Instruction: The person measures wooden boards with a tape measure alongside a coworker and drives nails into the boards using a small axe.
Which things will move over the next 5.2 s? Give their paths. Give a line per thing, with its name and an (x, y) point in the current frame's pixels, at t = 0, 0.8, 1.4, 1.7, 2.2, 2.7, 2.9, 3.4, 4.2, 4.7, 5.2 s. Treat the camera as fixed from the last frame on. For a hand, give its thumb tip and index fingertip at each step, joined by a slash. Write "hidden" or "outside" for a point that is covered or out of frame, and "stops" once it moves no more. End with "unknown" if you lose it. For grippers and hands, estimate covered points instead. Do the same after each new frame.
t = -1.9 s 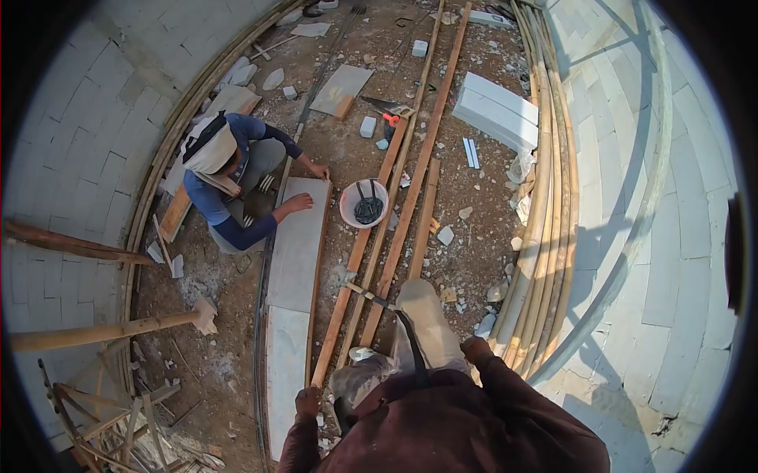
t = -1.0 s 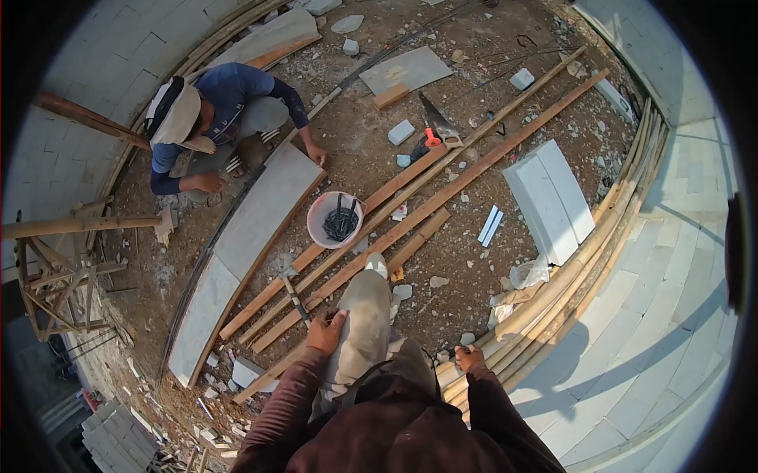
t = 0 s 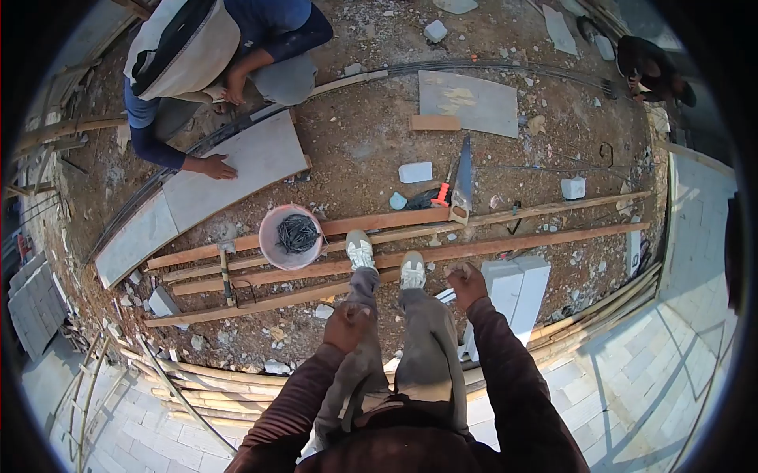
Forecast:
tape measure with yellow blade: (398, 201) (398, 201) (391, 199) (339, 225) (350, 230) (354, 245) (354, 254) (347, 238) (340, 233) (338, 239) (352, 243)
left hand: (366, 313)/(357, 310) (419, 261)/(415, 262) (358, 233)/(354, 233) (328, 214)/(332, 211) (336, 214)/(350, 219) (347, 233)/(354, 236) (345, 247)/(353, 249) (339, 234)/(341, 234) (332, 231)/(331, 229) (331, 234)/(330, 231) (344, 232)/(353, 236)
right hand: (447, 272)/(448, 270) (411, 205)/(418, 195) (388, 207)/(395, 187) (342, 227)/(331, 217) (348, 219)/(348, 219) (332, 180)/(335, 180) (319, 130)/(323, 132) (303, 143)/(307, 145) (297, 141)/(301, 142) (311, 150)/(312, 151) (314, 162)/(319, 162)

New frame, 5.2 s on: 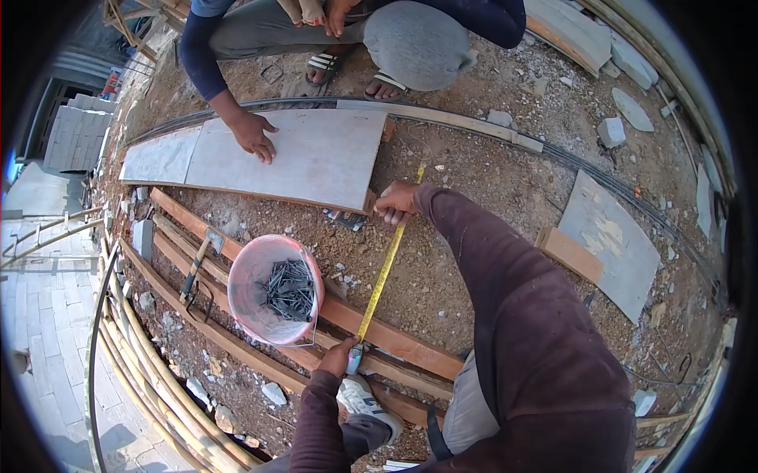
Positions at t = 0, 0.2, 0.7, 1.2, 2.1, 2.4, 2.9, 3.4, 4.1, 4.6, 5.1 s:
tape measure with yellow blade: (354, 358) (359, 366) (368, 375) (368, 376) (377, 375) (371, 370) (347, 358) (345, 336) (344, 334) (342, 335) (340, 343)
left hand: (354, 338)/(363, 349) (358, 343)/(368, 354) (365, 363)/(372, 361) (366, 361)/(372, 363) (374, 357)/(382, 361) (369, 351)/(377, 357) (346, 336)/(358, 346) (342, 314)/(352, 326) (339, 313)/(349, 323) (338, 313)/(348, 324) (340, 322)/(352, 334)
right hand: (376, 209)/(383, 215) (373, 197)/(384, 176) (361, 219)/(373, 192) (361, 215)/(369, 195) (363, 218)/(367, 197) (366, 220)/(371, 198) (398, 187)/(405, 191) (370, 181)/(373, 188) (371, 177)/(372, 185) (371, 177)/(371, 184) (364, 222)/(374, 197)

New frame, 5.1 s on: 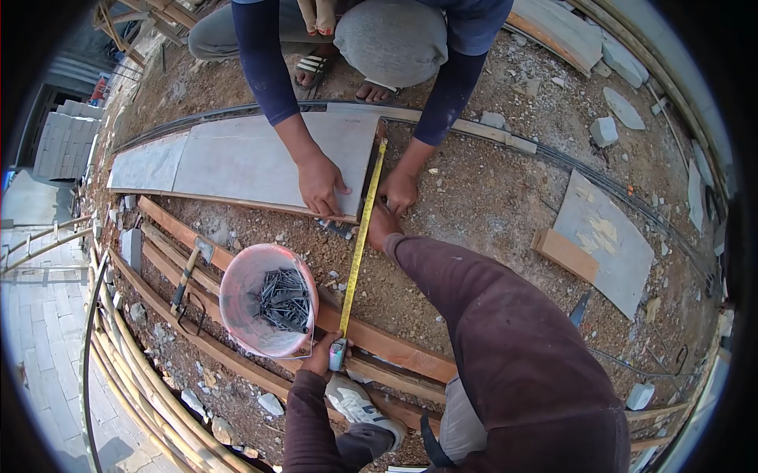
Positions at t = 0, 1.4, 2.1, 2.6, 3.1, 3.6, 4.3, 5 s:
tape measure with yellow blade: (338, 354) (337, 350) (338, 344) (336, 344) (335, 344) (334, 344) (333, 343) (341, 380)
long wooden batten: (225, 201) (226, 202) (226, 202) (226, 202) (226, 202) (226, 202) (223, 201) (212, 217)
left hand: (337, 332)/(350, 343) (337, 326)/(347, 339) (336, 321)/(346, 334) (334, 322)/(345, 335) (333, 322)/(344, 335) (332, 322)/(343, 335) (330, 321)/(340, 334) (353, 355)/(354, 357)
right hand: (357, 228)/(367, 202) (372, 195)/(373, 201) (364, 196)/(368, 201) (364, 193)/(368, 199) (364, 192)/(368, 197) (374, 217)/(379, 205) (361, 230)/(370, 209) (414, 289)/(406, 281)

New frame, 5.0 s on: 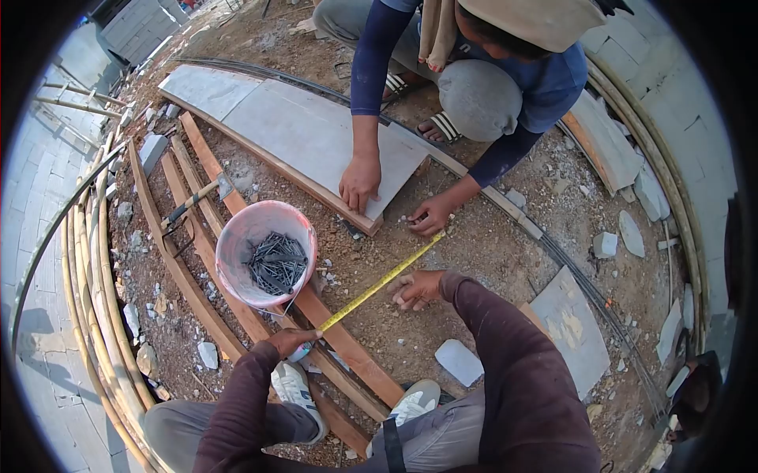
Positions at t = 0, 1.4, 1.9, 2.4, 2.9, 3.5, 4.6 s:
tape measure with yellow blade: (301, 350) (425, 329) (423, 322) stops
left hand: (321, 333)/(316, 339) (413, 272)/(411, 277) (402, 196)/(409, 210) (166, 160)/(204, 163) (152, 129)/(188, 128) (181, 143)/(207, 138) (155, 158)/(182, 149)
right hand: (398, 300)/(391, 293) (415, 318)/(418, 314) (337, 225)/(347, 222) (268, 237)/(276, 234) (265, 220)/(275, 224) (257, 269)/(257, 267) (257, 278)/(261, 277)

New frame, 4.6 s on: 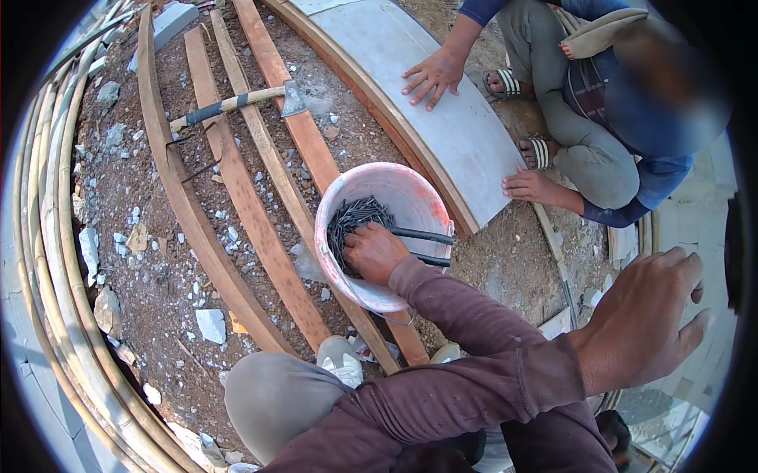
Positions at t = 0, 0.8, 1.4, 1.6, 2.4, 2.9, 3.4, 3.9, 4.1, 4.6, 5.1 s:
small axe with wooden handle: (240, 102) (240, 102) (240, 102) (240, 102) (240, 102) (240, 102) (240, 102) (247, 99) (262, 99) (236, 30) (575, 308)
steel nail: hidden hidden (487, 297) (493, 295) (487, 212) (483, 215) (506, 175) hidden hidden hidden (535, 271)
left hand: (695, 333)/(684, 308) (644, 236)/(628, 227) (500, 306)/(499, 297) (516, 300)/(510, 294) (499, 220)/(492, 214) (494, 219)/(489, 213) (516, 187)/(511, 173) (205, 100)/(198, 105) (215, 106)/(208, 113) (175, 77)/(171, 91) (549, 286)/(535, 286)
right hand: (356, 261)/(360, 261) (501, 249)/(499, 241) (500, 298)/(492, 304) (497, 287)/(496, 294) (483, 317)/(475, 319) (504, 310)/(501, 311) (537, 269)/(534, 272) (512, 365)/(517, 363) (508, 363)/(513, 359) (520, 321)/(522, 315) (585, 321)/(582, 302)

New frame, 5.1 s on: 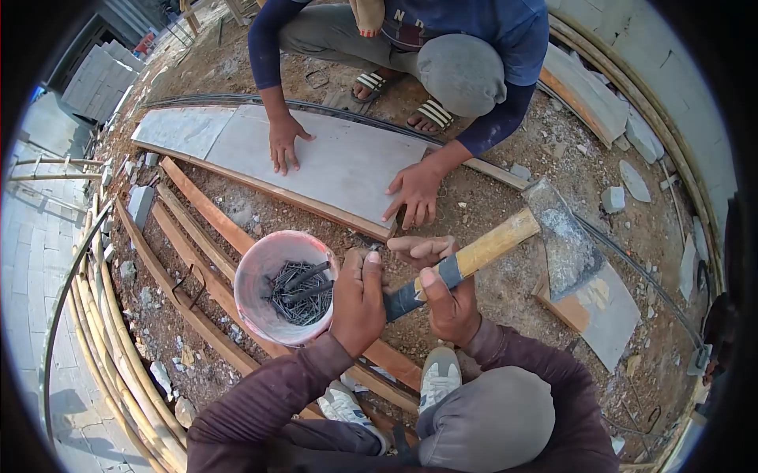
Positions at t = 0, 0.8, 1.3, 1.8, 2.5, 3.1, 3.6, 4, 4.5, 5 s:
small axe with wooden handle: (497, 246) (436, 270) (408, 236) (387, 209) (372, 211) (406, 221) (381, 215) (405, 204) (403, 207) (418, 220)
steel nail: (374, 248) (359, 200) (350, 198) (355, 203) stops
left hand: (373, 257)/(373, 264) (363, 206)/(359, 206) (356, 204)/(352, 206) (359, 208)/(354, 209) (357, 212)/(353, 212) (332, 200)/(315, 178) stops
right hand: (425, 271)/(419, 249) (440, 299)/(445, 294) (422, 259)/(426, 253) (406, 227)/(410, 219) (395, 226)/(397, 213) (416, 248)/(415, 226) (394, 231)/(392, 208) (389, 225)/(388, 197) (388, 226)/(389, 195) (386, 234)/(398, 213)

